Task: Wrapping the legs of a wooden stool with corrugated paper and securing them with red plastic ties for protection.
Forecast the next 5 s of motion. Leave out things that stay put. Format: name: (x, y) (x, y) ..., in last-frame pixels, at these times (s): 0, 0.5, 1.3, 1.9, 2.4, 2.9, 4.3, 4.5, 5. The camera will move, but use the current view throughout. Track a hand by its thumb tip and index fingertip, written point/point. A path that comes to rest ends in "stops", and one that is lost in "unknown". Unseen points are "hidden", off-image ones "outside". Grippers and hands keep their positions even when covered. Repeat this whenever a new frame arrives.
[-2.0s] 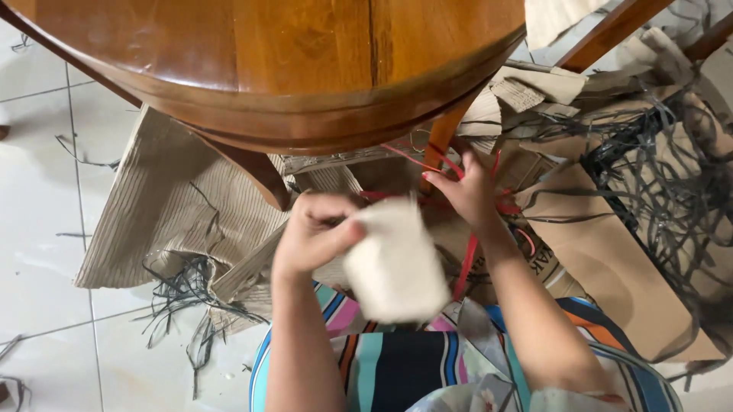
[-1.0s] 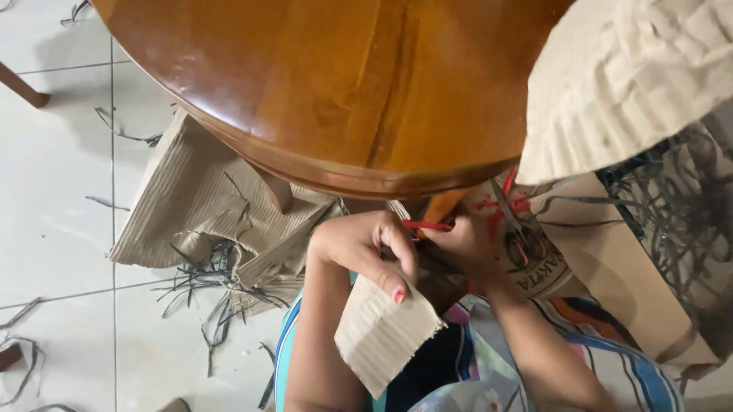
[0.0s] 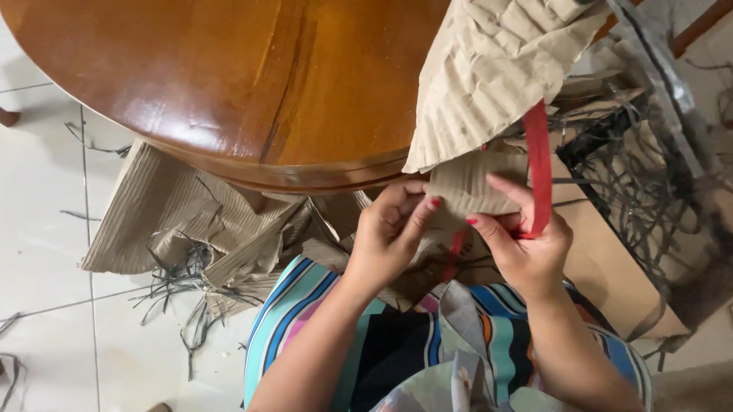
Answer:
small corrugated paper piece: (475, 189) (476, 180) (388, 212) (380, 210) (419, 205) (428, 196) (430, 195) (430, 197) (411, 208)
red plastic tie: (539, 172) (530, 172) (509, 167) (510, 169) (567, 144) (466, 197) (528, 175) (526, 175) (448, 181)
left hand: (437, 201)/(438, 191) (444, 225)/(436, 187) (398, 179)/(389, 177) (419, 190)/(401, 159) (427, 183)/(406, 183) (416, 187)/(387, 167) (418, 192)/(379, 160) (426, 189)/(379, 153) (421, 193)/(383, 165)
right hand: (474, 219)/(498, 181) (469, 209)/(485, 176) (442, 177)/(456, 170) (446, 180)/(455, 169) (518, 191)/(491, 203) (488, 218)/(494, 221) (528, 178)/(514, 181) (530, 176)/(507, 178) (455, 179)/(452, 173)

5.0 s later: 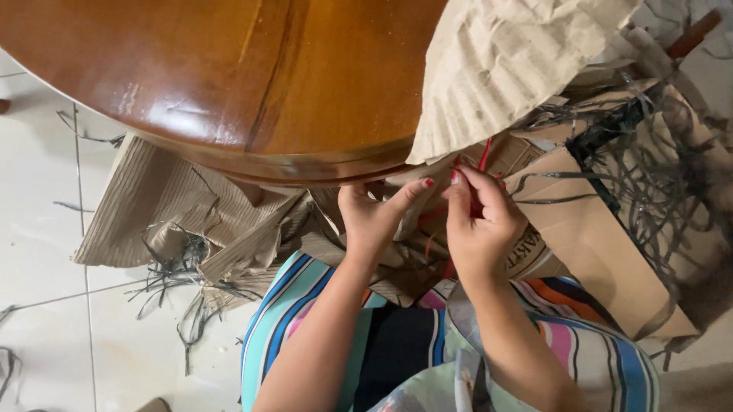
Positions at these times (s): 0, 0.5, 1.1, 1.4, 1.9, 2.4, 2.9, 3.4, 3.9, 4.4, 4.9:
small corrugated paper piece: (415, 204) (404, 203) (404, 197) (393, 202) (398, 185) stops
red plastic tie: (454, 175) (383, 230) (360, 197) (355, 202) (376, 206) (418, 212) (444, 206) (427, 226) (412, 214) (432, 191) (419, 194)
left hand: (424, 188)/(385, 157) (416, 165)/(409, 149) (406, 172)/(399, 175) (392, 169)/(380, 184) (396, 192)/(389, 195) (414, 192)/(426, 192) (423, 196)/(436, 183) (433, 199)/(446, 190) (425, 203)/(429, 194) (412, 192)/(414, 193) (405, 221)/(407, 210)
right hand: (460, 173)/(458, 167) (468, 168)/(449, 164) (463, 154)/(456, 165) (464, 158)/(469, 151) (415, 182)/(437, 182) (435, 196)/(443, 186) (451, 231)/(462, 224) (465, 261)/(463, 249) (432, 217)/(449, 194) (439, 194)/(433, 205) (439, 188)/(432, 195)

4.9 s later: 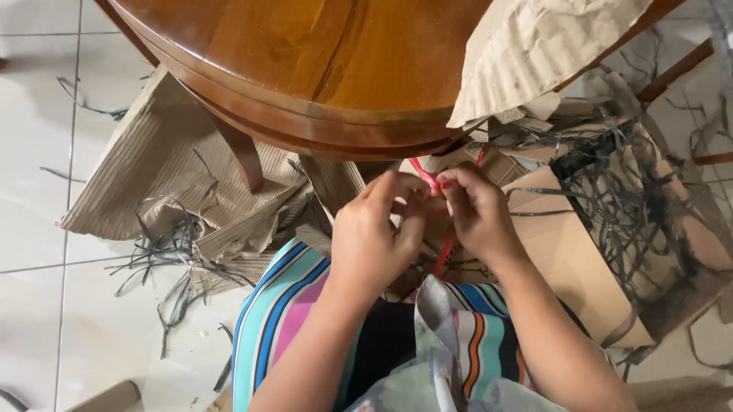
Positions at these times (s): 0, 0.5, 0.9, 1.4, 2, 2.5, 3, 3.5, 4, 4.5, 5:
red plastic tie: (428, 180) (418, 173) (411, 168) (402, 179) (415, 169) (416, 166) (408, 188) (451, 181) (422, 168) (416, 167) (411, 165)
left hand: (416, 202)/(419, 190) (420, 181)/(420, 177) (380, 168)/(389, 165) (397, 183)/(396, 171) (407, 157)/(422, 180) (412, 164)/(422, 166) (428, 177)/(426, 181) (425, 173)/(424, 170) (426, 171)/(426, 168) (415, 195)/(402, 167) (415, 179)/(404, 170)
right hand: (446, 178)/(438, 185) (442, 180)/(437, 179) (464, 151)/(459, 159) (464, 147)/(462, 157) (424, 200)/(433, 210) (434, 168)/(445, 179) (432, 168)/(437, 180) (412, 196)/(425, 202) (430, 177)/(431, 180) (429, 173)/(425, 186) (416, 170)/(417, 173)

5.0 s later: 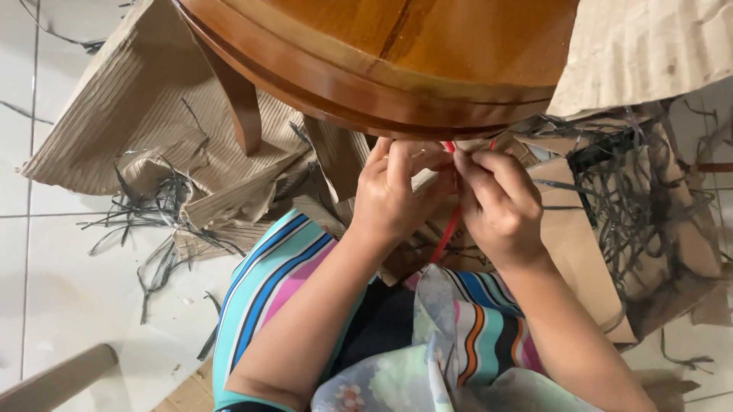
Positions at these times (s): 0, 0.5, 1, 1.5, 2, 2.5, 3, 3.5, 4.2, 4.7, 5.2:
red plastic tie: (449, 148) (451, 153) (456, 154) (464, 151) stops
red plastic tie: (450, 227) (450, 227) (450, 227) (450, 227) (450, 227) (458, 217) (476, 221) (485, 202) (499, 210) (500, 207) (480, 167)
left hand: (447, 162)/(439, 152) (446, 159)/(422, 147) (450, 173)/(429, 138) (434, 156)/(429, 160) (434, 218)/(428, 210) (465, 303)/(461, 283) (477, 216)/(464, 226) (485, 212)/(478, 205) (478, 219)/(482, 210) (478, 218)/(479, 208) (389, 161)/(390, 132)
right hand: (456, 153)/(456, 157) (456, 162)/(462, 164) (460, 166)/(460, 165) (480, 161)/(485, 184) (498, 210)/(505, 195) (433, 234)/(449, 241) (455, 241)/(453, 237) (446, 275)/(449, 271) (484, 214)/(487, 210) (481, 206)/(493, 205) (473, 164)/(469, 161)

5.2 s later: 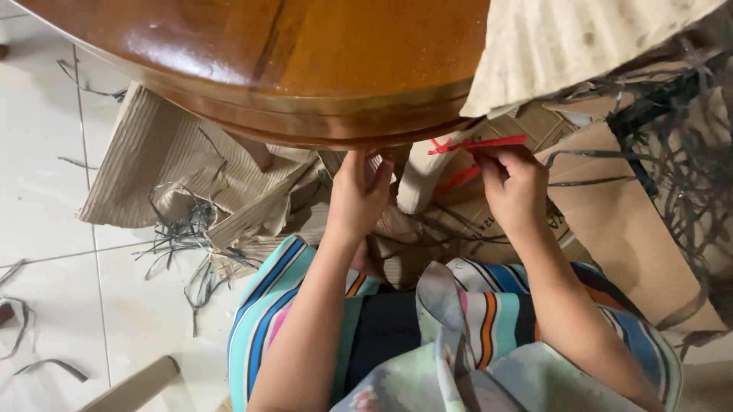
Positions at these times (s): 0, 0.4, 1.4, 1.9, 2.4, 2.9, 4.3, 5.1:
red plastic tie: (481, 158) (540, 179) (399, 186) (446, 173) (417, 190) (413, 180) (414, 173) (416, 192)
left hand: (388, 163)/(383, 134) (395, 147)/(399, 141) (363, 215)/(382, 213) (427, 202)/(439, 194) (420, 195)/(426, 190) (404, 179)/(402, 146) (394, 162)/(404, 162) (418, 192)/(430, 186)
right hand: (483, 151)/(478, 148) (471, 139)/(469, 139) (449, 200)/(443, 195) (440, 221)/(436, 222) (425, 196)/(432, 190) (426, 192)/(433, 203) (450, 186)/(458, 189) (427, 188)/(431, 184)

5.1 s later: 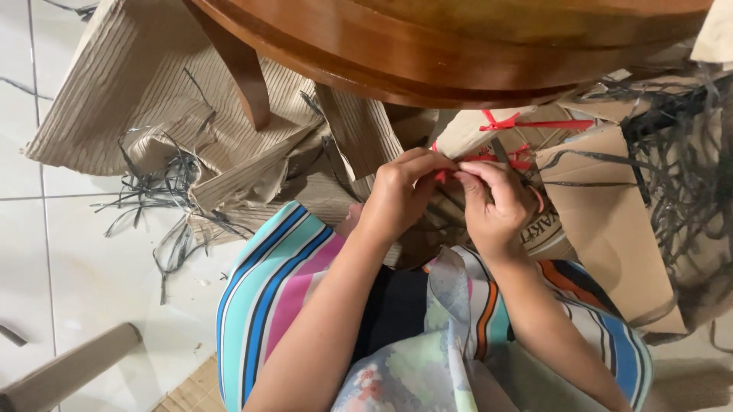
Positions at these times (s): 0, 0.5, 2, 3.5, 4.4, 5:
red plastic tie: (441, 172) (436, 154) (435, 163) stops
left hand: (441, 172)/(457, 167) (429, 171)/(421, 127) (433, 185)/(432, 186) (422, 168)/(426, 159) (417, 155)/(421, 149) (410, 228)/(409, 217)
right hand: (457, 168)/(462, 164) (454, 169)/(443, 165) (445, 166)/(448, 169) (450, 171)/(452, 170) (459, 173)/(465, 168) (468, 202)/(465, 198)

